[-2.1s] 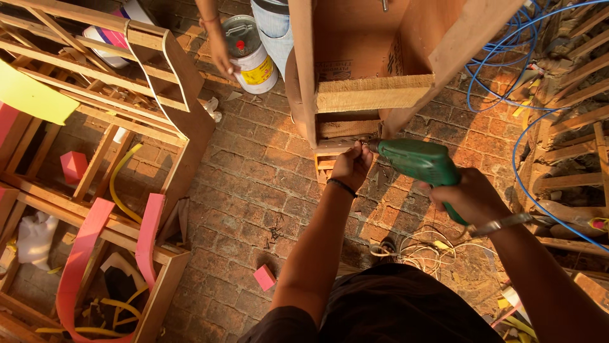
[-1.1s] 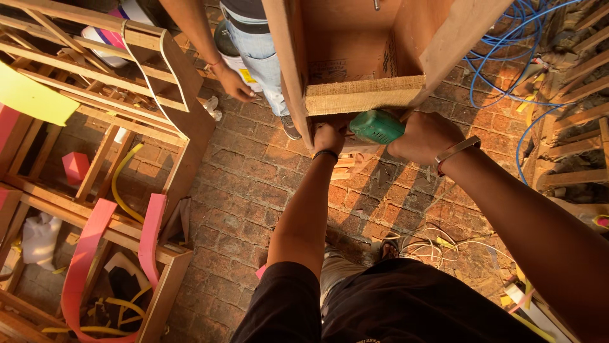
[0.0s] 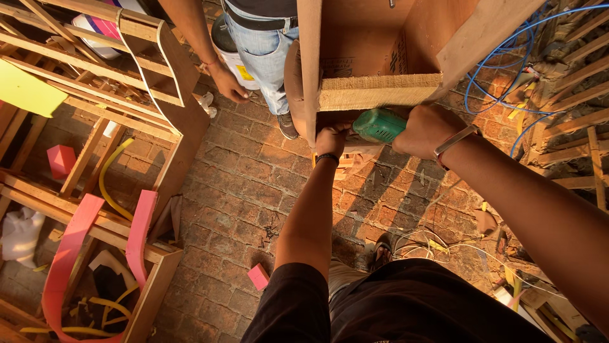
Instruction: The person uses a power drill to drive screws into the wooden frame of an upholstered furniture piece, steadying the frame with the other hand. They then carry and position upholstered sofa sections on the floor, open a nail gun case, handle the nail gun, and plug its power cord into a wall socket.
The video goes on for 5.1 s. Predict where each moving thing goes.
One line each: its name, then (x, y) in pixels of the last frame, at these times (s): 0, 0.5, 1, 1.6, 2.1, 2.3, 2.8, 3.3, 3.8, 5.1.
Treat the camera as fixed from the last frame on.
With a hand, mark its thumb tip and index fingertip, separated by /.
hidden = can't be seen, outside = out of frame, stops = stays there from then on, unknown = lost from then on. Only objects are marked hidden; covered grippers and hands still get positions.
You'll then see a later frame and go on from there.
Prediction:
green power drill: (381, 126) (377, 121) (375, 117) (371, 118) (370, 121) (369, 120) (370, 128) (368, 131) (377, 159) (374, 195)
left hand: (351, 125)/(350, 121) (349, 118)/(343, 97) (369, 96)/(344, 93) (365, 96)/(365, 100) (368, 99)/(367, 99) (370, 101)/(368, 97) (375, 111)/(373, 100) (371, 117)/(368, 102) (370, 166)/(364, 132) (289, 266)/(289, 257)
right hand: (402, 148)/(420, 141) (399, 142)/(413, 138) (387, 140)/(386, 128) (386, 141)/(394, 140) (382, 131)/(391, 124) (383, 136)/(391, 128) (384, 145)/(397, 138) (375, 148)/(378, 126) (378, 186)/(382, 179) (391, 218)/(376, 209)

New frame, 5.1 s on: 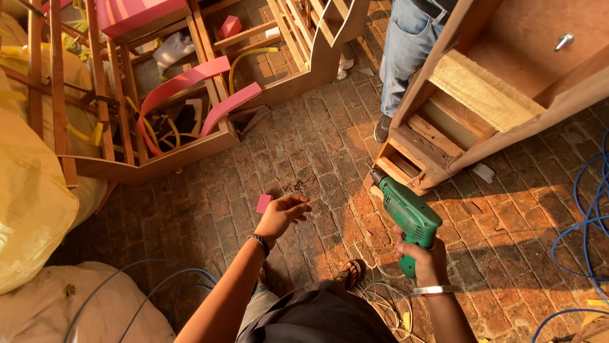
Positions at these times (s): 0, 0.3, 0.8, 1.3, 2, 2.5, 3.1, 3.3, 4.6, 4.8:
green power drill: (409, 212) (394, 207) (347, 242) (354, 311) outside outside hidden hidden hidden hidden
left hand: (302, 205)/(306, 202) (275, 208)/(280, 205) (248, 193)/(255, 192) (271, 212)/(279, 213) (315, 288)/(316, 296) (322, 304)/(328, 302) (252, 249)/(259, 251) (243, 244)/(249, 250) (268, 210)/(273, 191) (253, 217)/(255, 200)
right hand: (403, 244)/(398, 230) (388, 241)/(384, 225) (335, 267)/(339, 253) (333, 328)/(339, 321) outside outside (295, 273)/(307, 267) (282, 271)/(295, 264) unknown

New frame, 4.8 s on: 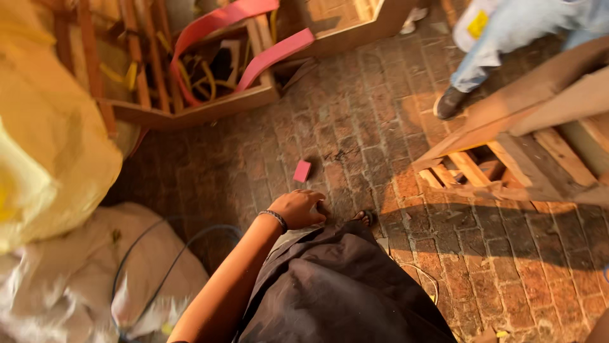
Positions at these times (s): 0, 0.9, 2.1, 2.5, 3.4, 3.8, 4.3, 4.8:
left hand: (321, 220)/(321, 198) (268, 163)/(273, 147) (271, 135)/(281, 131) (330, 77)/(343, 89) (270, 52)/(301, 56) (295, 46)/(331, 50) (321, 44)/(357, 48) (340, 51)/(378, 56)

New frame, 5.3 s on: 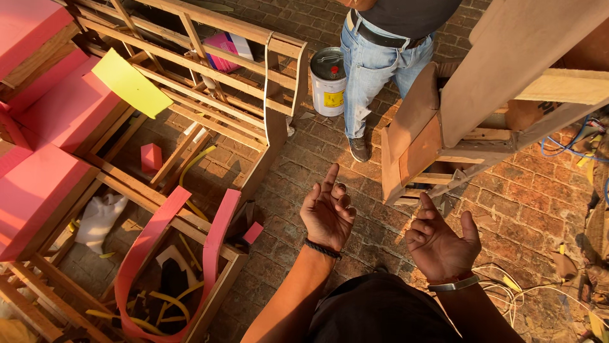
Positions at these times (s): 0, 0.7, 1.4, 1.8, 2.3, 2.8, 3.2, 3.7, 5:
left hand: (318, 183)/(337, 166) (304, 187)/(324, 167) (383, 215)/(400, 194) (446, 194)/(451, 172) (452, 212)/(457, 198) (438, 238)/(443, 223) (414, 229)/(425, 230) (430, 198)/(432, 193) unknown
right hand: (468, 209)/(421, 197) (545, 199)/(501, 183) (512, 205)/(480, 182) outside unknown

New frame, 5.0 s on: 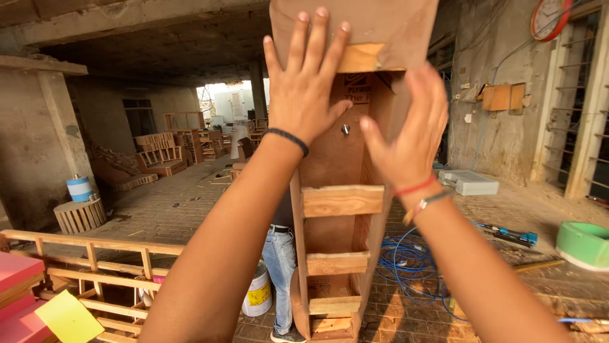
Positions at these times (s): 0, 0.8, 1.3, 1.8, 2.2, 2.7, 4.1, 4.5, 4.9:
brown upholstered sofa section with bolster: (341, 171) (452, 291) hidden outside outside outside (335, 325) (313, 282) (305, 238)

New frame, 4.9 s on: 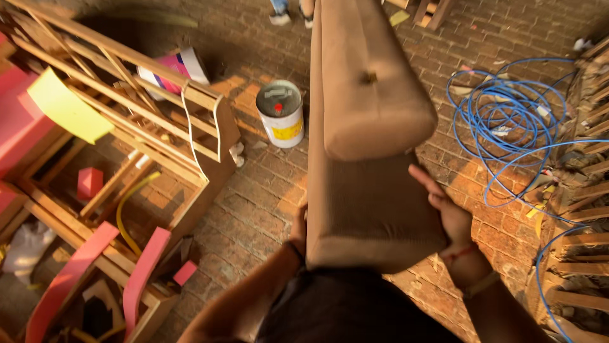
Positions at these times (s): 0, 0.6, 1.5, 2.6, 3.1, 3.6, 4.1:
brown upholstered sofa section with bolster: (369, 133) (337, 20) outside outside outside outside outside
left hand: (309, 204)/(332, 204) (302, 97)/(320, 99) outside outside outside outside outside
right hand: (433, 195)/(411, 168) (400, 41)/(383, 48) outside outside outside outside outside

